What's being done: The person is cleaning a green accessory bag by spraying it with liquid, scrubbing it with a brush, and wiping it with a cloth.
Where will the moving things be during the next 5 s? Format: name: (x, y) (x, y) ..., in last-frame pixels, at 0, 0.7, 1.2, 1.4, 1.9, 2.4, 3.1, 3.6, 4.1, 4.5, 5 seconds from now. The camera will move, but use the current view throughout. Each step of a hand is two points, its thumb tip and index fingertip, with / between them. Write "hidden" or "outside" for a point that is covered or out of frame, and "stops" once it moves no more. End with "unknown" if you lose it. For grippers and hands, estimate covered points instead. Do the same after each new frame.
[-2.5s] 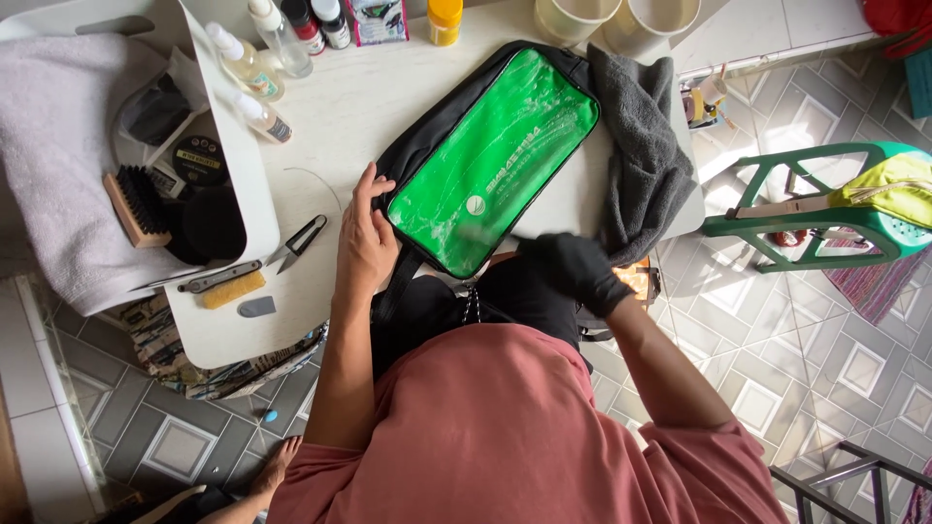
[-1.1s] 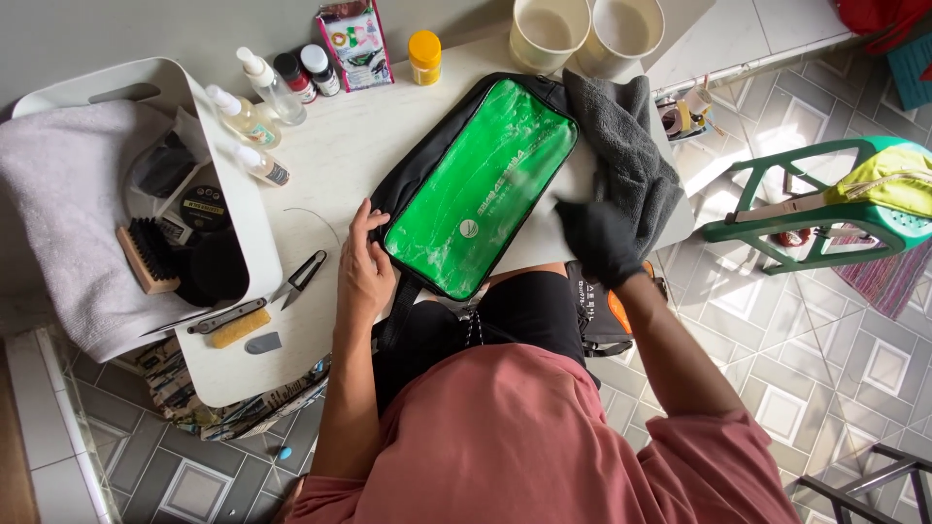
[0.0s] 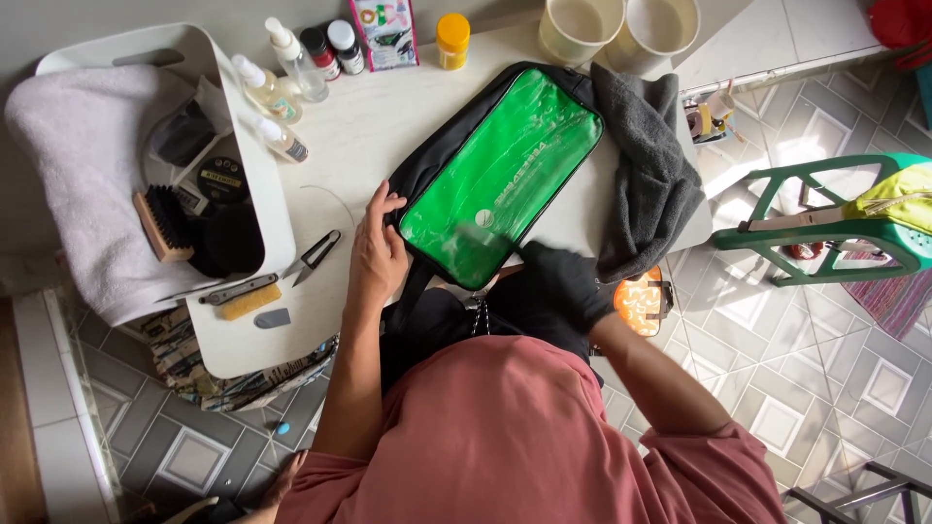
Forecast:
clear toothbrush: (495, 242) (543, 170) (509, 192) (495, 211) (506, 183) (530, 153) (536, 165) (488, 202) (472, 201) (472, 191) (434, 254)
right hand: (526, 266)/(525, 235) (555, 202)/(549, 185) (522, 220)/(513, 195) (524, 235)/(518, 203) (530, 196)/(504, 177) (552, 153)/(561, 148) (567, 185)/(551, 179) (516, 208)/(501, 195) (497, 198)/(493, 188) (497, 211)/(480, 195) (459, 266)/(446, 242)

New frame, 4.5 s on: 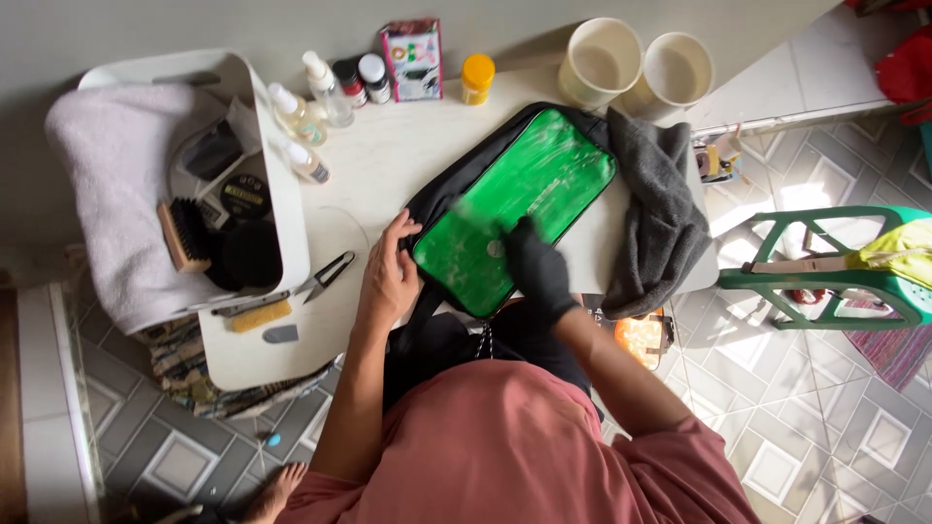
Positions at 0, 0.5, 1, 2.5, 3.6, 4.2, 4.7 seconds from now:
clear toothbrush: (486, 223) (446, 282) (489, 305) (583, 233) (593, 204) (541, 290) (534, 302)
right hand: (510, 244)/(494, 227) (469, 295)/(458, 271) (572, 252)/(574, 257) (604, 255)/(599, 242) (598, 234)/(588, 220) (557, 300)/(551, 289) (559, 314)/(552, 300)

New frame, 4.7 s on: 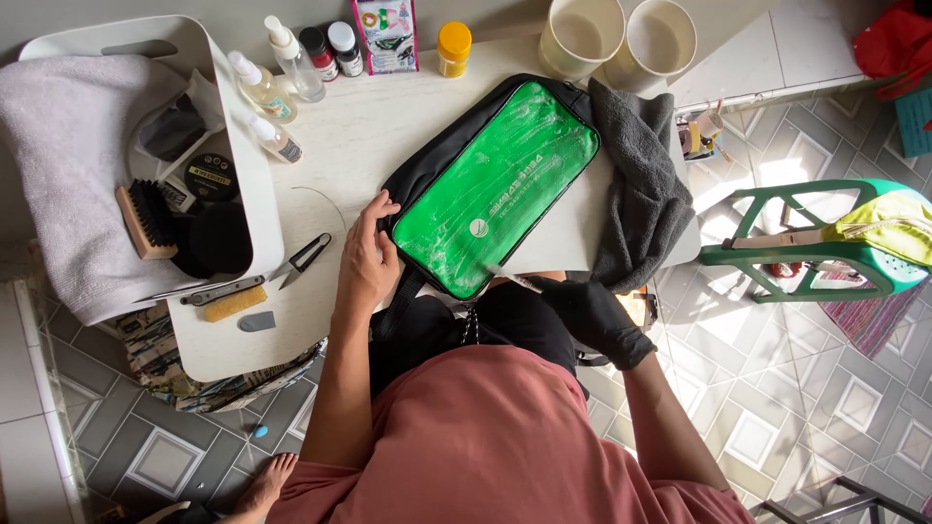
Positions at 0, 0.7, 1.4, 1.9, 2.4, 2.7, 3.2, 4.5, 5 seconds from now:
clear toothbrush: (517, 279) (552, 217) (478, 281) (472, 283) (468, 268) (562, 189) (556, 192) (548, 246) (539, 264)
left hand: (380, 237)/(388, 193) (377, 227)/(379, 194) (368, 232)/(389, 212) (366, 229)/(386, 217) (367, 228)/(382, 201) (368, 227)/(387, 199) stops
right hand: (542, 290)/(535, 277) (567, 244)/(565, 234) (528, 290)/(511, 275) (522, 297)/(506, 282) (532, 286)/(533, 300) (575, 223)/(572, 221) (569, 225)/(567, 224) (565, 288)/(562, 290) (557, 302)/(551, 297)

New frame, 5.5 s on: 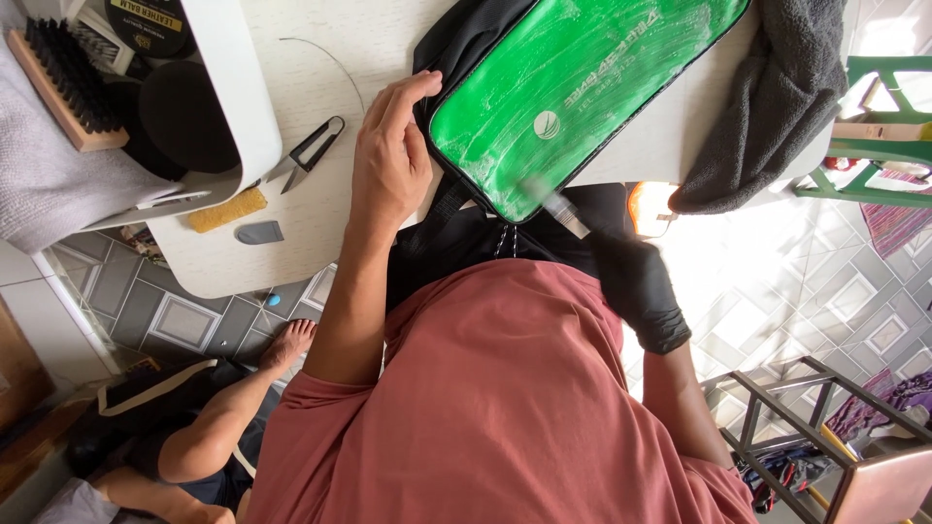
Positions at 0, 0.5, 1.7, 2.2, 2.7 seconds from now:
clear toothbrush: (566, 215) (620, 182) outside outside outside
left hand: (403, 119)/(439, 78) (403, 114)/(444, 76) (623, 435)/(676, 452) outside (648, 293)/(673, 297)
right hand: (613, 259)/(577, 235) (635, 218)/(630, 200) outside outside outside

